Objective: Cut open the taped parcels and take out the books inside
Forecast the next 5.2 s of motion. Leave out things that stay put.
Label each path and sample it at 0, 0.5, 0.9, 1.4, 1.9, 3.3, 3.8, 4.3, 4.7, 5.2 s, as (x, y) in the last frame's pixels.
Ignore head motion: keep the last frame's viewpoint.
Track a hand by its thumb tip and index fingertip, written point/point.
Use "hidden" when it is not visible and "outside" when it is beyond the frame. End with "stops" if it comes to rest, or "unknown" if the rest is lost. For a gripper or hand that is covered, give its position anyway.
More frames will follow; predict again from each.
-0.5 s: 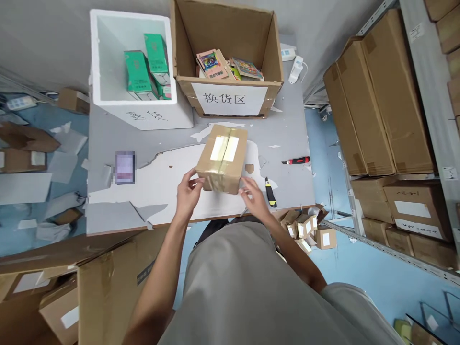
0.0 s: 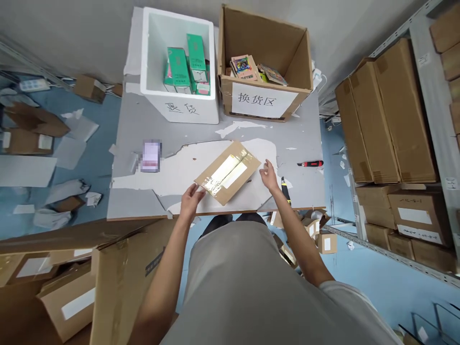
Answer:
taped cardboard parcel with white labels: (228, 172) (232, 181) (232, 181) (236, 177) (237, 175) (234, 183) (233, 179) (246, 180) (253, 181) (231, 180)
left hand: (204, 190)/(199, 181) (208, 202)/(207, 184) (210, 202)/(210, 189) (210, 191)/(209, 188) (209, 198)/(210, 190) (209, 204)/(209, 192) (207, 190)/(207, 190) (228, 214)/(228, 197) (244, 226)/(250, 207) (203, 195)/(203, 193)
right hand: (258, 168)/(262, 159) (255, 199)/(256, 192) (248, 199)/(252, 189) (254, 192)/(254, 187) (252, 200)/(252, 198) (246, 202)/(249, 194) (252, 193)/(252, 193) (274, 196)/(267, 201) (277, 194)/(270, 201) (248, 196)/(250, 199)

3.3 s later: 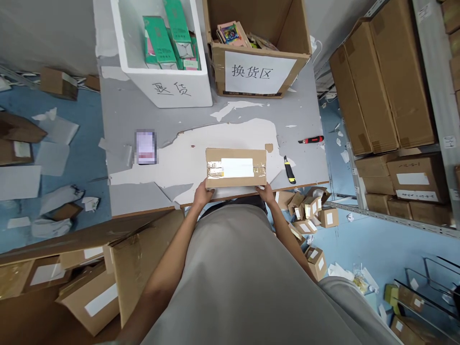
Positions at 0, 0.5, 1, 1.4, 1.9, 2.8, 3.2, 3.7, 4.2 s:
taped cardboard parcel with white labels: (236, 168) (235, 164) (248, 162) (256, 163) (233, 164) (219, 162) (234, 165) (241, 175) (248, 165)
left hand: (215, 190)/(212, 178) (211, 174)/(211, 175) (239, 192)/(235, 177) (258, 201)/(260, 183) (208, 179)/(208, 178) (187, 181)/(192, 182) (212, 180)/(212, 184) (214, 176)/(213, 174) (222, 168)/(218, 167)
right hand: (253, 183)/(254, 176) (258, 173)/(256, 173) (280, 172)/(273, 180) (283, 171)/(275, 180) (254, 176)/(256, 180) (231, 197)/(234, 181) (257, 189)/(257, 176) (269, 175)/(268, 165) (278, 163)/(272, 156)

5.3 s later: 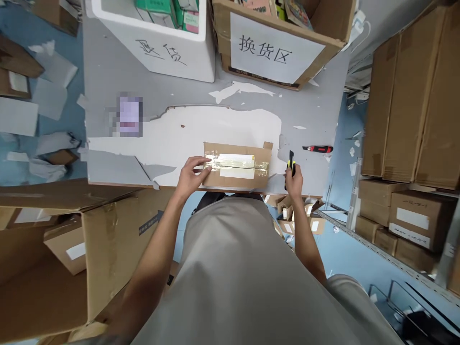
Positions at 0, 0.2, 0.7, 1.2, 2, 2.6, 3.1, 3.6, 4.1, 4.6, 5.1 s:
taped cardboard parcel with white labels: (236, 166) (235, 166) (230, 166) (231, 167) (242, 168) (241, 168) (221, 166) (226, 163) (222, 168) stops
yellow and black utility knife: (291, 165) (274, 161) (223, 167) (220, 166) (258, 170) (283, 173) (274, 172) (260, 167) (259, 175) (203, 181) (199, 182)
left hand: (211, 167)/(210, 161) (210, 168)/(212, 160) (211, 170)/(215, 160) (211, 170)/(214, 161) (217, 170)/(218, 162) (217, 168)/(215, 160) (189, 163)/(184, 159) unknown
right hand: (288, 168)/(287, 165) (270, 164)/(269, 158) (222, 172)/(227, 166) (220, 169)/(223, 165) unknown

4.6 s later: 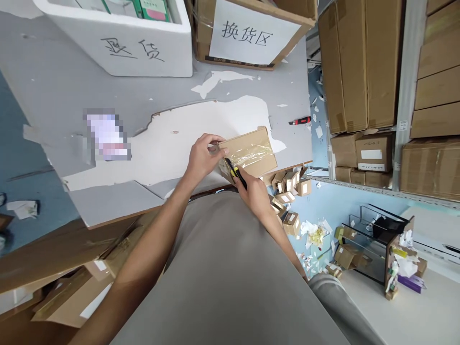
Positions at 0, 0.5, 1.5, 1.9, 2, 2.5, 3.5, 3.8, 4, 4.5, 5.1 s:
taped cardboard parcel with white labels: (248, 155) (247, 155) (246, 156) (253, 151) (252, 151) (249, 152) (248, 153) (248, 153) (244, 153) (225, 159) (241, 154)
yellow and black utility knife: (236, 173) (233, 175) (274, 168) (279, 158) (278, 156) (273, 152) (276, 161) (279, 166) (289, 154) (258, 155) (266, 148)
left hand: (227, 151)/(225, 142) (226, 150)/(223, 143) (227, 146)/(219, 138) (263, 149)/(263, 143) (270, 152)/(269, 147) (268, 154)/(267, 148) (267, 155)/(269, 149) (267, 155)/(269, 148) (259, 158)/(261, 144) (227, 171)/(214, 153) (223, 162)/(214, 152)
right hand: (237, 178)/(236, 166) (235, 181)/(235, 168) (273, 172)/(269, 164) (280, 162)/(276, 156) (280, 160)/(274, 153) (276, 156)/(269, 147) (280, 169)/(275, 159) (283, 172)/(278, 164) (286, 157)/(282, 152) (258, 150)/(253, 153) (267, 152)/(259, 143)

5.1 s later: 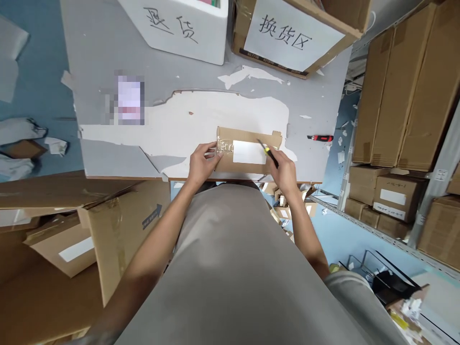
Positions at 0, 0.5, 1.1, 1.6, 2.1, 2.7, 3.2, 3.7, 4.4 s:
taped cardboard parcel with white labels: (244, 152) (244, 153) (246, 152) (245, 153) (229, 153) (256, 155) stops
yellow and black utility knife: (270, 153) (232, 152) (247, 152) (288, 157) (290, 158) (295, 155) (293, 152) (240, 163) (238, 177)
left hand: (222, 154)/(217, 142) (221, 156)/(222, 145) (220, 154)/(221, 145) (219, 153)/(217, 144) (202, 145)/(195, 140) (225, 156)/(223, 151) (237, 134)/(235, 130) (234, 138)/(234, 134) (235, 141)/(237, 139)
right hand: (269, 157)/(264, 146) (244, 156)/(231, 149) (257, 155)/(250, 154) (296, 160)/(286, 159) (289, 155)/(282, 155) (286, 155)/(288, 153) (290, 153)/(295, 146) (239, 169)/(238, 157) (240, 184)/(240, 177)

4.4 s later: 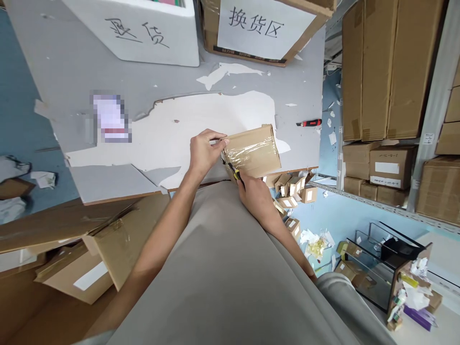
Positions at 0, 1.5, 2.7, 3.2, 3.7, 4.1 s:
yellow and black utility knife: (236, 175) (280, 151) (279, 154) (279, 157) (296, 165) (286, 153)
left hand: (227, 140)/(228, 139) (226, 165)/(224, 144) (272, 159)/(279, 147) (271, 159)/(277, 152) (264, 156)/(267, 141) (241, 154)/(213, 137)
right hand: (240, 182)/(238, 175) (280, 155)/(280, 140) (282, 159)/(281, 149) (282, 166)/(281, 163) (292, 166)/(290, 159) (283, 157)/(288, 152)

